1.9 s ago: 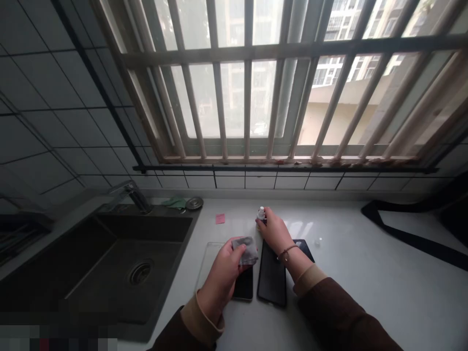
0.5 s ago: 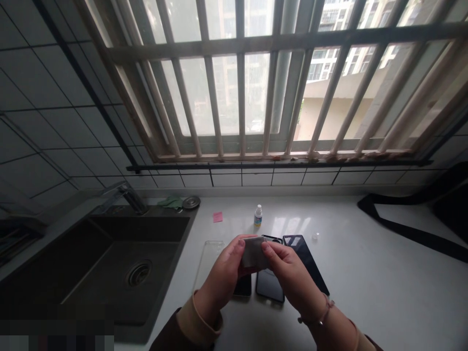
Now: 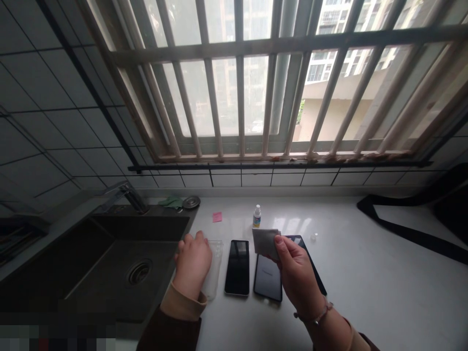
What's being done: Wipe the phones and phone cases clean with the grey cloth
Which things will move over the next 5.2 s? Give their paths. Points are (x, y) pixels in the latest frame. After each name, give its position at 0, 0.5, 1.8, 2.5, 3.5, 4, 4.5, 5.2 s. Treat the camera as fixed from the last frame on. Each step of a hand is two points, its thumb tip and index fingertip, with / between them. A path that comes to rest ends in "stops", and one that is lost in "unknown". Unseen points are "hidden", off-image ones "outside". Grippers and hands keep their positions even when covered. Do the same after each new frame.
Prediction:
grey cloth: (266, 244) (265, 243) (270, 240) (270, 240) (244, 255) (245, 256) (246, 256) (232, 280)
clear phone case: (212, 268) (211, 269) (243, 273) (248, 270) (253, 289) (254, 293) (252, 288) (231, 261)
left hand: (203, 240)/(201, 240) (200, 245)/(201, 245) (244, 240)/(246, 249) (234, 233)/(249, 231) (241, 239)/(265, 240) (241, 242)/(262, 241) (241, 243)/(263, 241) (216, 233)/(236, 233)
right hand: (277, 238)/(263, 242) (276, 239)/(263, 242) (279, 229)/(271, 233) (276, 232)/(267, 233) (256, 262)/(240, 248) (251, 263)/(238, 246) (254, 262)/(239, 247) (239, 283)/(220, 276)

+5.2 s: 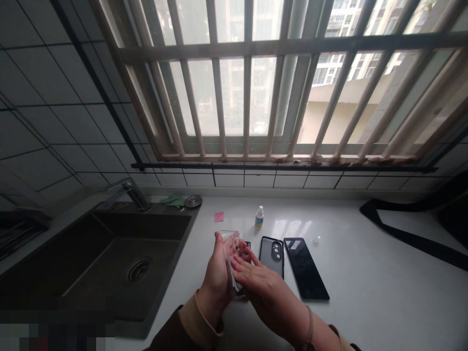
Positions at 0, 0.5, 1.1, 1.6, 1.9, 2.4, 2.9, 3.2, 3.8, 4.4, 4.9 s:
grey cloth: (235, 281) (233, 291) (252, 259) (270, 241) (244, 256) (235, 278) (257, 252) (254, 246) (238, 284) (248, 250) (246, 256)
clear phone case: (234, 261) (230, 261) (231, 258) (243, 280) (247, 278) (236, 264) (235, 264) (247, 279) (235, 260) (251, 282) (246, 272)
left hand: (219, 233)/(239, 233) (217, 230)/(234, 233) (224, 229)/(239, 235) (244, 237)/(263, 254) (244, 238)/(262, 248) (228, 233)/(244, 238) (229, 231)/(244, 237) (246, 239)/(265, 244) (224, 231)/(238, 234) (246, 239)/(266, 245) (235, 236)/(250, 236)
right hand: (243, 284)/(224, 276) (242, 291)/(228, 295) (259, 257)/(248, 254) (271, 243)/(264, 240) (259, 269)/(240, 253) (245, 283)/(228, 279) (266, 245)/(251, 245) (267, 258)/(252, 242) (246, 288)/(228, 290) (265, 261)/(246, 246) (260, 267)/(242, 255)

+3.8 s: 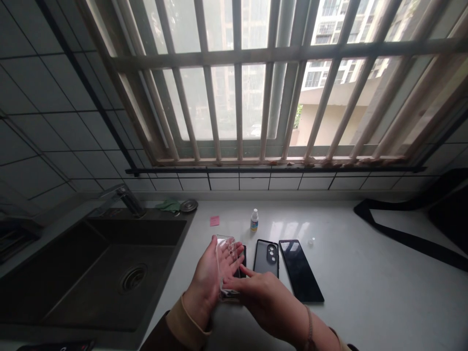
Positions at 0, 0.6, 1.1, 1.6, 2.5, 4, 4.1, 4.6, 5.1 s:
grey cloth: (230, 290) (241, 254) (240, 261) (231, 281) (231, 290) (254, 247) (253, 253) (232, 276) (224, 295)
clear phone case: (228, 265) (243, 288) (240, 277) (222, 261) (226, 264) (233, 291) (233, 289) (219, 259) (215, 252)
left hand: (217, 236)/(232, 238) (239, 244)/(258, 249) (228, 241)/(244, 240) (205, 238)/(221, 233) (211, 238)/(225, 234) (239, 249)/(245, 261) (236, 248)/(243, 258) (211, 238)/(216, 239) (205, 236)/(211, 236)
right hand: (238, 294)/(219, 297) (259, 265)/(239, 251) (253, 271)/(235, 259) (244, 286)/(228, 286) (235, 294)/(224, 294) (262, 259)/(251, 245) (261, 264)/(249, 250) (246, 286)/(227, 275) (237, 297)/(220, 292)

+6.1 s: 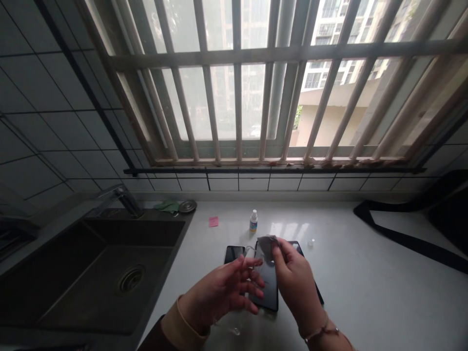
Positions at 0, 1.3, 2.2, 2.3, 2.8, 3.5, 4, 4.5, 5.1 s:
grey cloth: (268, 249) (231, 267) (221, 290) (223, 293) (228, 282) (238, 284) stops
clear phone case: (238, 290) (234, 285) (220, 266) (219, 264) (215, 258) (210, 258) (197, 268) stops
left hand: (244, 254)/(264, 264) (236, 244)/(246, 258) (212, 237)/(230, 244) (211, 236)/(230, 242) (207, 236)/(229, 237) (208, 235)/(215, 235) (200, 245)/(201, 244) unknown
right hand: (271, 246)/(265, 243) (247, 284)/(227, 282) (240, 305)/(217, 300) (239, 303)/(219, 298) (243, 295)/(225, 291) (255, 288)/(237, 279) (254, 287)/(238, 279) (253, 290)/(237, 283) (252, 288)/(237, 279)

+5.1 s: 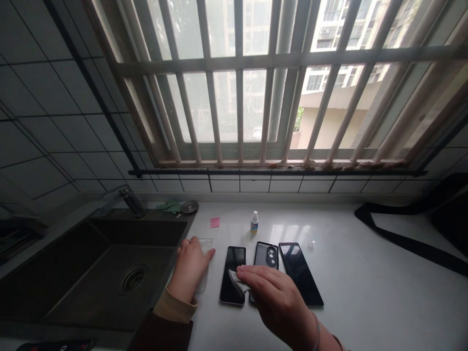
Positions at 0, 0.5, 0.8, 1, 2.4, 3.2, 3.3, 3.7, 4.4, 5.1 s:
grey cloth: (238, 283) (238, 284) (238, 284) (238, 284) (242, 285) (244, 268) (245, 266) (249, 265) (248, 287) (256, 265)
black phone with light edges: (233, 274) (233, 274) (233, 274) (233, 274) (237, 266) (238, 268) (238, 269) (233, 273) (230, 274) (234, 260)
left hand: (209, 249)/(198, 243) (211, 245)/(200, 244) (213, 244)/(200, 243) (214, 241)/(201, 234) (245, 267)/(240, 246) (237, 267)/(232, 242) (237, 266)/(229, 239) (246, 257)/(223, 236) (240, 243)/(235, 244) (222, 237)/(241, 237)
right hand: (252, 286)/(238, 277) (252, 286)/(237, 277) (251, 287)/(237, 277) (252, 287)/(237, 277) (256, 290)/(240, 278) (254, 270)/(242, 265) (253, 270)/(243, 264) (255, 256)/(247, 252) (247, 273)/(241, 279) (260, 251)/(254, 251)

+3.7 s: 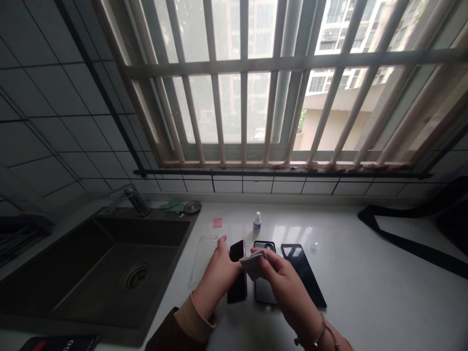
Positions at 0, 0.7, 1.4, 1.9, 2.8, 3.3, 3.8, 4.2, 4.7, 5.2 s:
grey cloth: (252, 264) (252, 286) (259, 265) (256, 250) (235, 271) (243, 285) (246, 255) (229, 287) (273, 248) (239, 267)
black phone with light edges: (237, 272) (235, 272) (239, 258) (257, 288) (237, 263) (231, 256) (244, 278) (236, 263) (241, 270) (236, 268)
left hand: (249, 257)/(226, 236) (243, 242)/(238, 243) (225, 237)/(245, 237) (253, 252)/(275, 261) (228, 242)/(246, 249) (219, 236)/(237, 240) (241, 243)/(263, 252) (225, 237)/(246, 251) (240, 242)/(255, 250) (235, 241)/(254, 248)
right hand: (258, 255)/(250, 252) (251, 272)/(245, 278) (264, 251)/(257, 251) (265, 259)/(253, 245) (245, 288)/(226, 282) (249, 276)/(237, 270) (257, 267)/(244, 252) (240, 295)/(221, 289) (275, 245)/(266, 240) (253, 278)/(234, 268)

